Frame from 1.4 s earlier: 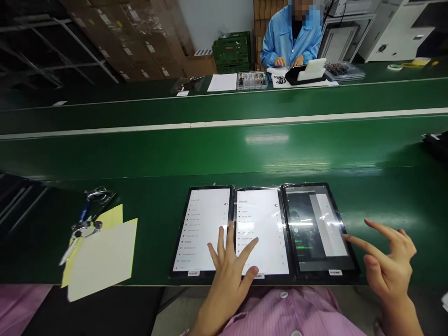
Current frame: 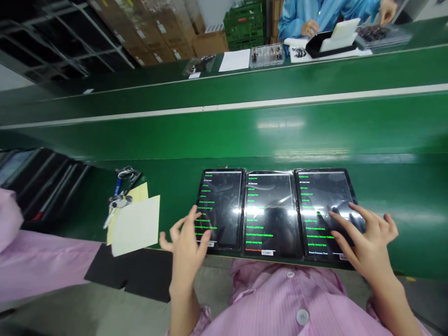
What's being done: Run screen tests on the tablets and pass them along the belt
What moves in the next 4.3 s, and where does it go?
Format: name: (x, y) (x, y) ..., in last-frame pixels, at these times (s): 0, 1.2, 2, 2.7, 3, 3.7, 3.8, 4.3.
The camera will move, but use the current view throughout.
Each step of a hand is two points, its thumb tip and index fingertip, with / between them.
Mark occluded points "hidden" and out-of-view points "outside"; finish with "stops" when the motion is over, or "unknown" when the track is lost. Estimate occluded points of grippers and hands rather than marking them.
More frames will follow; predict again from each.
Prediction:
left hand: (204, 230)/(190, 209) (211, 223)/(190, 199) (205, 218)/(196, 196) (242, 209)/(249, 183) (245, 198)/(251, 175) (230, 192)/(229, 179) (232, 190)/(232, 176) (234, 187)/(234, 173)
right hand: (337, 228)/(331, 215) (327, 225)/(324, 208) (372, 222)/(405, 195) (276, 207)/(271, 182) (278, 197)/(274, 174) (331, 190)/(329, 172) (328, 193)/(324, 178) (295, 193)/(290, 172)

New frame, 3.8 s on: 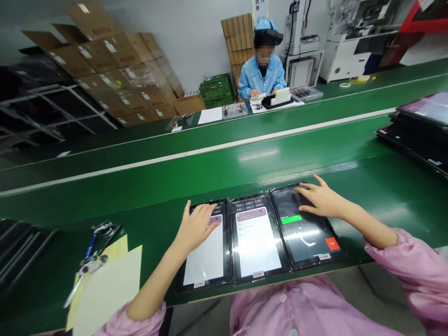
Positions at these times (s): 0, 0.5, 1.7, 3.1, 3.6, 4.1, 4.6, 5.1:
left hand: (218, 219)/(216, 207) (219, 216)/(218, 204) (261, 190)/(255, 199) (206, 202)/(211, 201) (199, 219)/(206, 210) (204, 227)/(212, 216) (209, 246)/(213, 236) (213, 244)/(217, 232)
right hand: (297, 203)/(292, 191) (272, 209)/(265, 193) (308, 171)/(299, 177) (299, 182)/(302, 175) (298, 232)/(286, 217) (262, 235)/(259, 213) (269, 248)/(268, 227) (321, 227)/(316, 218)

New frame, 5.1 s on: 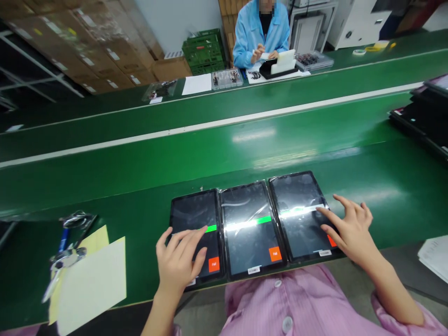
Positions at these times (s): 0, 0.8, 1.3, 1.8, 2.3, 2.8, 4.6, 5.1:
left hand: (204, 241)/(209, 228) (215, 205)/(214, 191) (216, 200)/(216, 192) (217, 195)/(215, 191) (259, 203)/(267, 196) (255, 199)/(260, 194) unknown
right hand: (324, 221)/(318, 210) (320, 190)/(320, 192) (320, 190)/(318, 185) (320, 189)/(316, 183) stops

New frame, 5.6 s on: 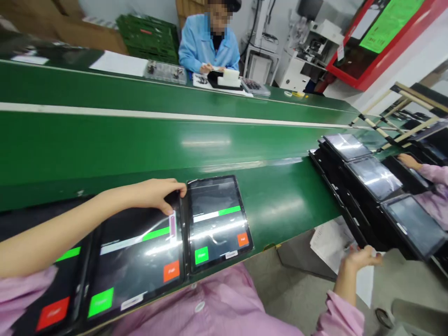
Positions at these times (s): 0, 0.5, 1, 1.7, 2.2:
left hand: (169, 204)/(178, 199) (119, 238)/(128, 222) (109, 331)/(103, 332) outside outside

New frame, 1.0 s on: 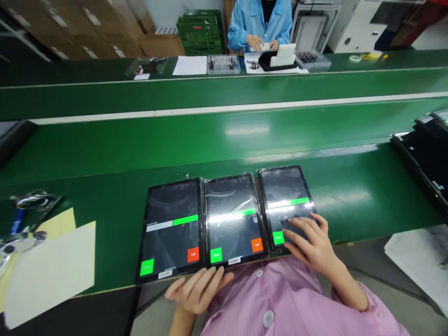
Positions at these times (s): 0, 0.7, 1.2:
left hand: (219, 269)/(218, 268) (152, 301)/(151, 276) (126, 245)/(135, 230)
right hand: (288, 237)/(284, 233) (320, 211)/(317, 199) (309, 173)/(305, 170)

